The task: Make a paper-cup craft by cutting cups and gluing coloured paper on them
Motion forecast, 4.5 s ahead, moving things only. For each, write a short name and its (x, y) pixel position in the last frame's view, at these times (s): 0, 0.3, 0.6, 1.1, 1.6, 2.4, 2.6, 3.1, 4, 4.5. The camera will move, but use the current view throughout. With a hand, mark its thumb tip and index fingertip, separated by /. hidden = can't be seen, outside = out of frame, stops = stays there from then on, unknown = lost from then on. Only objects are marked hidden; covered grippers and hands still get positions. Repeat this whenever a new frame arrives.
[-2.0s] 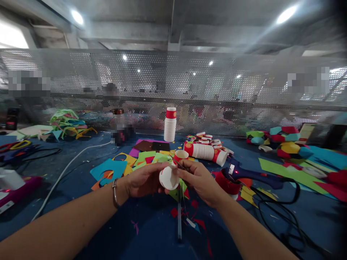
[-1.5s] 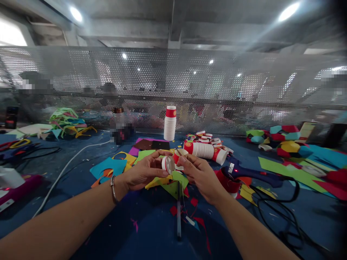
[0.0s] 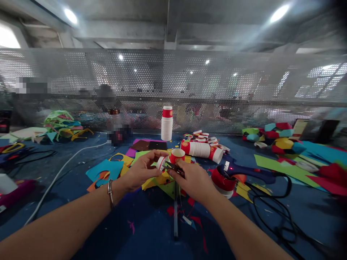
white paper cup base: (162, 164) (162, 166) (162, 165) (163, 162) (162, 162) (160, 159) (161, 160) (161, 160) (162, 178) (162, 180)
left hand: (163, 174)/(168, 156) (163, 174)/(169, 157) (162, 174)/(169, 157) (163, 167)/(167, 153) (165, 168)/(166, 154) (162, 167)/(163, 152) (162, 169)/(166, 153) (162, 169)/(166, 153) (167, 180)/(167, 180) (169, 180)/(170, 179)
right hand: (170, 170)/(176, 172) (169, 169)/(176, 172) (170, 169)/(178, 174) (167, 166)/(173, 178) (169, 167)/(174, 179) (170, 165)/(175, 179) (169, 165)/(175, 179) (169, 165)/(175, 179) (167, 170)/(171, 174) (168, 169)/(170, 174)

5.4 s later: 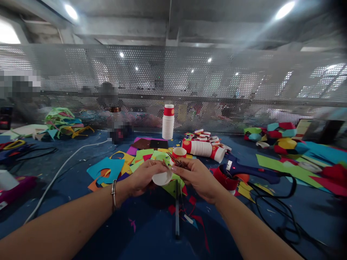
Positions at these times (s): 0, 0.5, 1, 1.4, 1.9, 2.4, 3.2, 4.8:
white paper cup base: (162, 176) (163, 177) (162, 167) (163, 166) (164, 169) (164, 171) (163, 169) (169, 167)
left hand: (168, 168)/(166, 175) (173, 172)/(170, 177) (170, 163)/(167, 167) (168, 163)/(167, 166) (171, 166)/(168, 169) (171, 166)/(170, 169) (171, 165)/(167, 160) (167, 162)/(168, 161)
right hand: (169, 166)/(172, 172) (170, 166)/(174, 171) (171, 162)/(175, 172) (171, 164)/(175, 174) (171, 165)/(180, 176) (170, 165)/(181, 175) (175, 156)/(179, 169) (174, 158)/(174, 167)

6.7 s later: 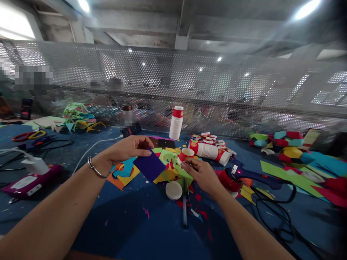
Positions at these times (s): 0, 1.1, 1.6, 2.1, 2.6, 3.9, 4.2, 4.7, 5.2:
dark blue paper sheet: (150, 165) (165, 153) (168, 155) (168, 156) (169, 157) (174, 166) (176, 169) (178, 174) (181, 179)
left hand: (152, 156)/(153, 152) (167, 152)/(166, 148) (172, 155)/(170, 151) (172, 156)/(172, 152) (171, 154)/(171, 153) (178, 162)/(177, 157) (179, 163)/(178, 159) (182, 167)/(181, 162) (181, 165)/(183, 165)
right hand: (182, 164)/(182, 167) (184, 159)/(183, 171) (182, 162)/(187, 173) (183, 162)/(184, 173) (183, 161)/(186, 174) (182, 163)/(192, 174) (182, 163)/(192, 175) (182, 163)/(184, 175) (181, 164)/(182, 176)

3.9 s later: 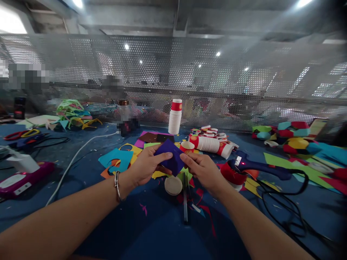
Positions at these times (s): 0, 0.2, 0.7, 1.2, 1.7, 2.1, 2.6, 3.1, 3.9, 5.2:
dark blue paper sheet: (171, 157) (173, 159) (175, 163) (178, 168) (182, 176) (181, 177) (180, 177) (178, 177) (132, 161) hidden
left hand: (176, 154)/(176, 149) (177, 155)/(177, 152) (181, 159)/(180, 154) (180, 157)/(183, 157) (184, 164)/(186, 166) (185, 164)/(183, 166) (183, 164)/(181, 165) (182, 166)/(180, 168) (134, 152)/(140, 154) (185, 175)/(187, 178)
right hand: (181, 155)/(192, 167) (181, 155)/(192, 167) (181, 155)/(183, 169) (180, 156)/(182, 169) (178, 158)/(176, 169) (178, 158)/(179, 170) (177, 158)/(179, 170) (177, 158)/(181, 171) (184, 152)/(190, 166) (181, 155)/(184, 162)

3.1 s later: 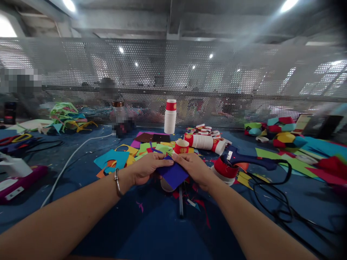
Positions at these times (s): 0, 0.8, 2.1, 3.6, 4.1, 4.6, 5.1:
dark blue paper sheet: (173, 173) (128, 161) hidden hidden hidden hidden hidden
narrow dark blue paper strip: hidden hidden (177, 177) (170, 162) (174, 165) (174, 165) (170, 152)
left hand: (177, 162)/(175, 165) (130, 151)/(136, 153) (179, 169)/(180, 173) (176, 154)/(170, 157) (178, 158)/(170, 162) (179, 159)/(170, 162) (174, 153)/(170, 156)
right hand: (171, 155)/(176, 168) (179, 149)/(185, 162) (175, 151)/(179, 158) (177, 146)/(177, 161) (176, 148)/(180, 163) stops

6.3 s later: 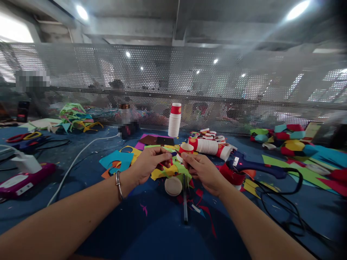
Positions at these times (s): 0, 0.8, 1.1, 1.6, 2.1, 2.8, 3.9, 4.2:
narrow dark blue paper strip: (173, 154) (172, 165) (170, 163) (167, 158) (173, 154) (174, 160) (165, 147) (165, 147)
left hand: (175, 155)/(171, 158) (179, 161)/(177, 162) (177, 158)/(174, 159) (173, 152)/(170, 153) (174, 156)/(173, 153) (175, 161)/(172, 150) (173, 155)/(167, 154) (173, 156)/(165, 151)
right hand: (181, 152)/(187, 167) (182, 151)/(186, 167) (182, 150)/(187, 165) (181, 151)/(185, 166) (182, 151)/(186, 165) (177, 158)/(181, 161) (180, 155)/(180, 168) (176, 159)/(180, 170)

